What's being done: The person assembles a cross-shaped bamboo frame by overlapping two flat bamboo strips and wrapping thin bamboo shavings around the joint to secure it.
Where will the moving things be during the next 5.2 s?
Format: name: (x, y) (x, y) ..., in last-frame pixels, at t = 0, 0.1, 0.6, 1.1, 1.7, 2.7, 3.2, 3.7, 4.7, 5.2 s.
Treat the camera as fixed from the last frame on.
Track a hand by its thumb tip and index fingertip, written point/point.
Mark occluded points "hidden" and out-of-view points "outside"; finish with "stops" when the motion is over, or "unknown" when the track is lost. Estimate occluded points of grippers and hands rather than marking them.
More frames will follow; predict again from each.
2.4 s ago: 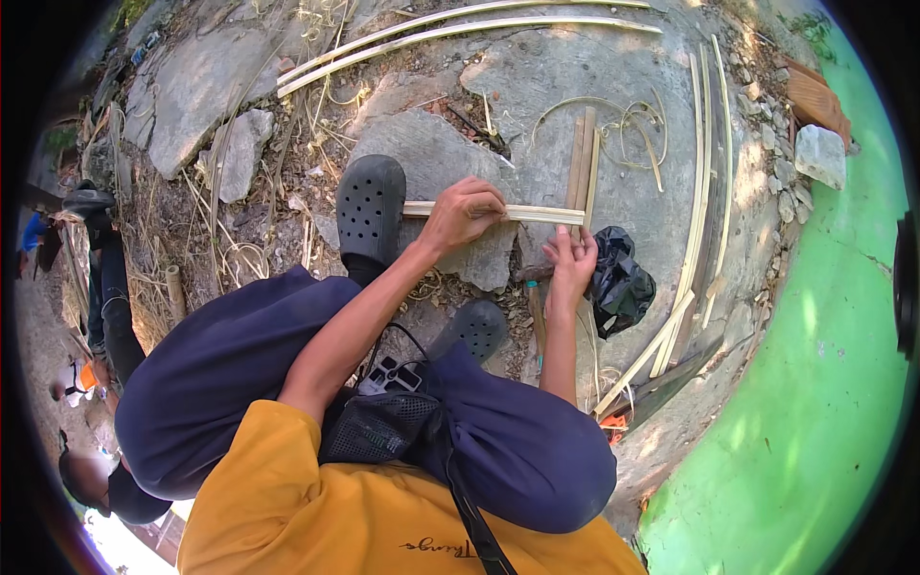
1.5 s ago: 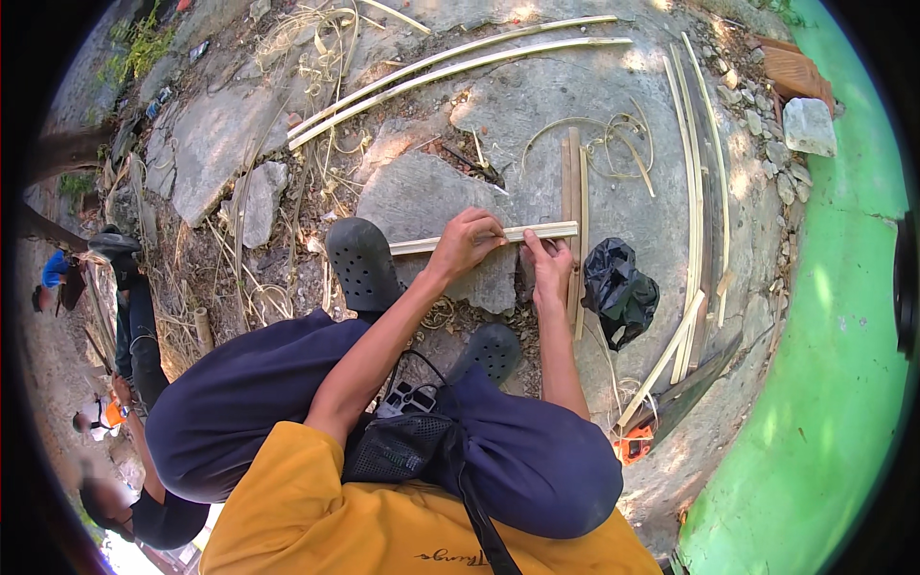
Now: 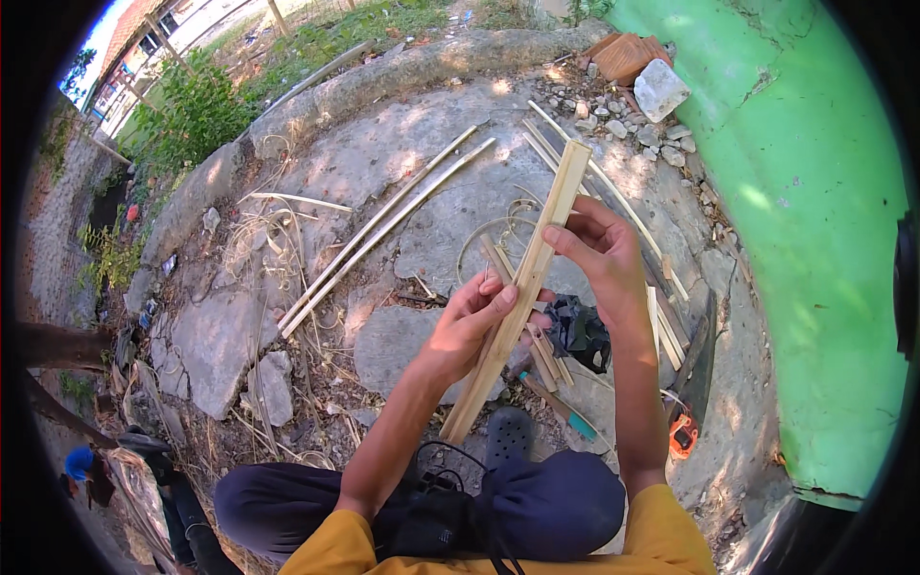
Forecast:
flat bamboo strip: (523, 287) (515, 288) (467, 272) (463, 287) (461, 299) (464, 305) (464, 305) (468, 308) (465, 301) (436, 273)
flat bamboo strip: hidden hidden (455, 283) (442, 312) (464, 270) (470, 285) (476, 289) (477, 290) (473, 281) (446, 253)
left hand: (510, 280)/(501, 287) (506, 278)/(496, 288) (459, 273)/(440, 284) (446, 285)/(423, 290) (451, 290)/(430, 293) (455, 301)/(436, 298) (460, 305)/(429, 302) (459, 307)/(429, 307) (459, 300)/(441, 295) (433, 275)/(413, 261)
right hand: (547, 228)/(549, 198) (534, 225)/(541, 196) (474, 265)/(477, 254) (467, 274)/(469, 259) (466, 287)/(466, 273) (476, 309)/(475, 294) (480, 315)/(478, 299) (482, 316)/(482, 299) (480, 307)/(482, 289) (451, 278)/(449, 263)

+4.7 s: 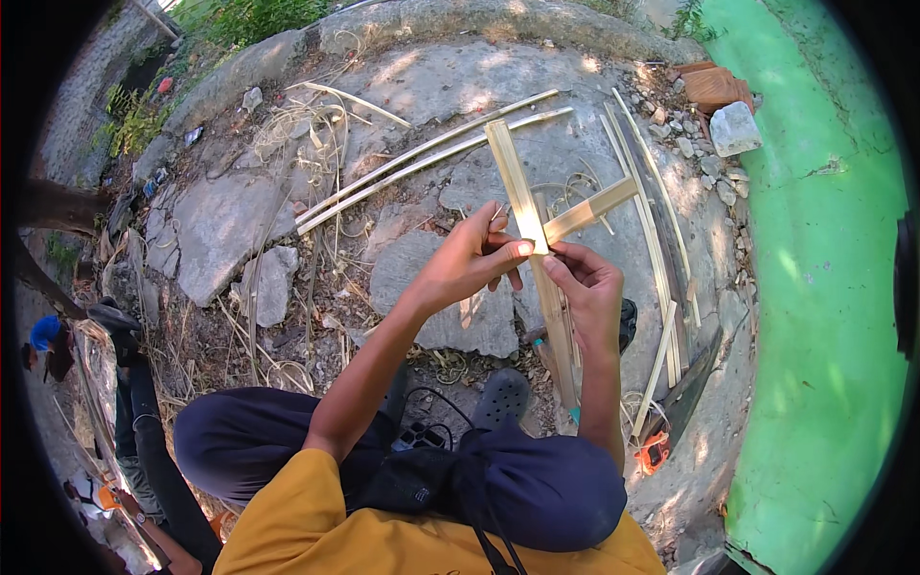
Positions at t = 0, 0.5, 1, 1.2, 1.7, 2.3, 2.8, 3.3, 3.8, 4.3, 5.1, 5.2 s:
flat bamboo strip: (535, 247) (509, 211) (444, 217) (443, 225) (441, 241) (449, 237) (438, 234) (426, 246) stops
flat bamboo strip: (552, 230) (526, 194) (466, 208) (467, 218) (471, 236) (482, 241) (467, 229) (465, 247) (461, 238) (462, 246) (457, 240) (456, 240)
left hand: (534, 244)/(512, 234) (506, 211)/(488, 191) (452, 234)/(439, 209) (451, 243)/(436, 211) (449, 254)/(430, 230) (460, 259)/(442, 225) (451, 252)/(434, 226) (442, 254)/(432, 232) (437, 254)/(422, 230) (432, 260)/(419, 239) (417, 259)/(407, 237) (414, 260)/(405, 237)
right hand: (546, 259)/(551, 242) (523, 220)/(524, 205) (466, 234)/(466, 216) (466, 241)/(467, 225) (470, 258)/(472, 246) (472, 254)/(487, 242) (473, 260)/(475, 248) (463, 263)/(463, 252) stops

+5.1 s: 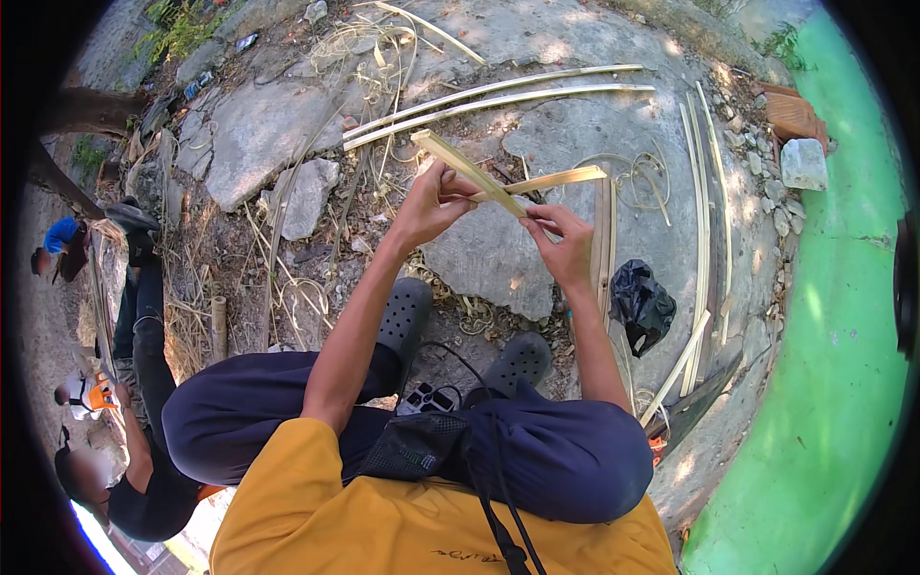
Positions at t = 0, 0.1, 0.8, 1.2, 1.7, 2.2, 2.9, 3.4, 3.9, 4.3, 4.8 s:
flat bamboo strip: (483, 181) (482, 181) (482, 173) (480, 173) (482, 190) (493, 173) (507, 193) (510, 202) (478, 175) (484, 186) (497, 139)
flat bamboo strip: (517, 187) (516, 186) (514, 178) (512, 178) (522, 192) (526, 180) (522, 186) (516, 189) (512, 177) (521, 190) (535, 151)
left hand: (470, 197)/(464, 171) (466, 197)/(462, 171) (491, 198)/(472, 169) (486, 189)/(471, 163) (494, 202)/(482, 177) (495, 194)/(485, 162) (499, 196)/(485, 164) (499, 197)/(483, 170) (492, 190)/(478, 167) (504, 197)/(482, 177) (507, 165)/(498, 129)
right hand: (526, 215)/(528, 204) (524, 215)/(527, 203) (524, 210)/(526, 198) (523, 206)/(524, 194) (529, 214)/(530, 201) (535, 211)/(535, 198) (533, 223)/(535, 211) (531, 226)/(530, 215) (528, 207)/(530, 197) (539, 209)/(539, 200) (542, 187)/(541, 175)

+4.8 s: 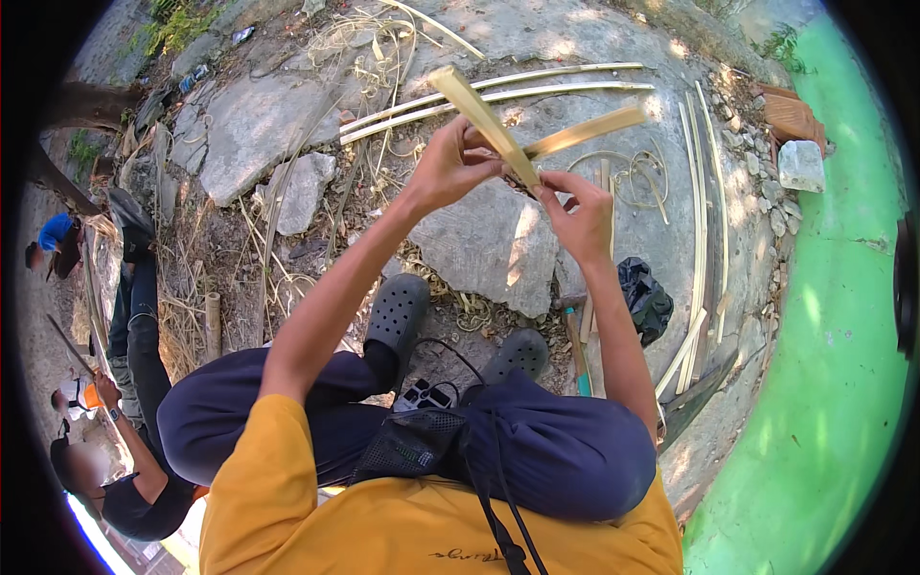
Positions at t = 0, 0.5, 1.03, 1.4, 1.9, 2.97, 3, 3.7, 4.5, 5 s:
flat bamboo strip: (497, 137) (432, 60) (453, 101) (457, 93) (465, 92) (462, 91) (461, 92) (455, 99) (449, 99) (464, 108)
flat bamboo strip: (535, 149) (453, 55) (481, 90) (491, 94) (488, 91) (491, 90) (489, 90) (485, 100) (479, 97) (477, 97)
left hand: (507, 163)/(498, 127) (437, 68)/(427, 49) (459, 100)/(441, 86) (467, 105)/(458, 89) (477, 111)/(470, 93) (473, 109)/(465, 91) (474, 108)/(466, 90) (471, 112)/(467, 99) (472, 108)/(463, 100) (467, 111)/(453, 102)
right hand: (541, 186)/(541, 173) (483, 79)/(483, 69) (499, 119)/(500, 111) (501, 117)/(502, 110) (505, 117)/(506, 109) (504, 118)/(506, 111) (504, 118)/(507, 110) (501, 123)/(507, 117) (501, 119)/(506, 109) (558, 107)/(560, 102)

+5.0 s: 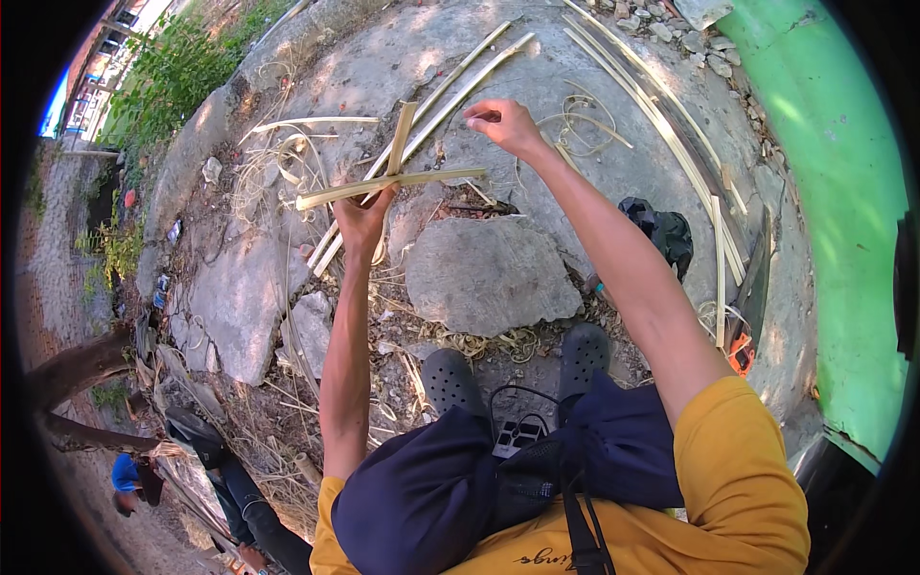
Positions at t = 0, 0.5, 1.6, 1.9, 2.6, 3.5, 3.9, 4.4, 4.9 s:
right hand: (466, 120)/(465, 113) (460, 133)/(457, 123) (456, 155)/(446, 146) (456, 161)/(441, 157) (472, 148)/(455, 148) (469, 149)/(457, 149) stops

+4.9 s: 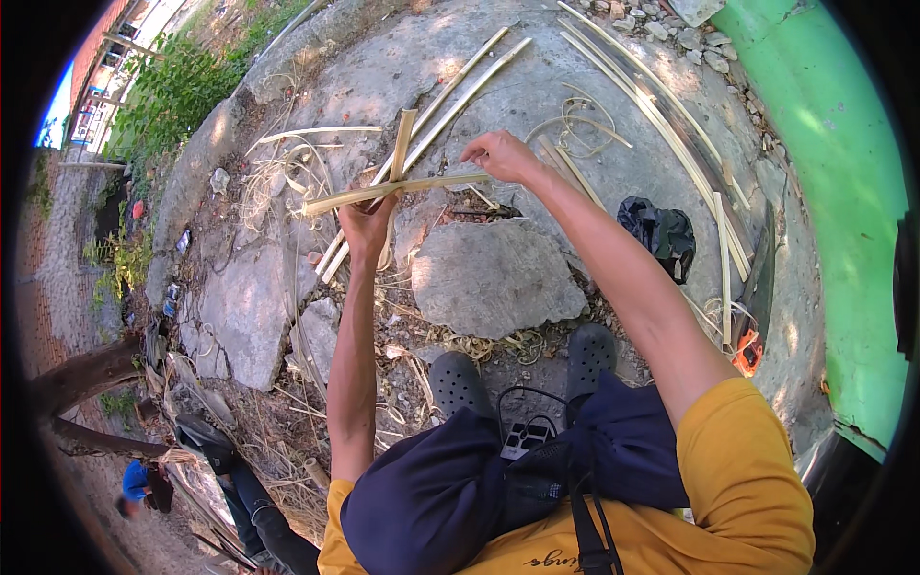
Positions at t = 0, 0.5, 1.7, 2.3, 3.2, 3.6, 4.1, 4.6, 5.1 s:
flat bamboo strip: (394, 187) (352, 169) (420, 214) (413, 216) (458, 253) (455, 253) (443, 256) (427, 237) (421, 234)
flat bamboo strip: (397, 171) (340, 197) (396, 239) (393, 237) (474, 247) (467, 246) (446, 247) (421, 231) (399, 250)
left hand: (398, 186)/(383, 186) (327, 170)/(309, 182) (385, 215)/(376, 214) (387, 222)/(378, 216) (464, 261)/(434, 262) (459, 259)/(435, 256) (438, 262)/(413, 261) (424, 248)/(410, 235) (392, 238)/(386, 231)
right hand: (473, 154)/(462, 155) (519, 126)/(508, 127) (576, 231)/(576, 214) (575, 233)/(576, 217) (552, 250)/(551, 237) (552, 246)/(550, 237) (552, 244)/(550, 235) (552, 244)/(550, 239) (566, 240)/(560, 231)

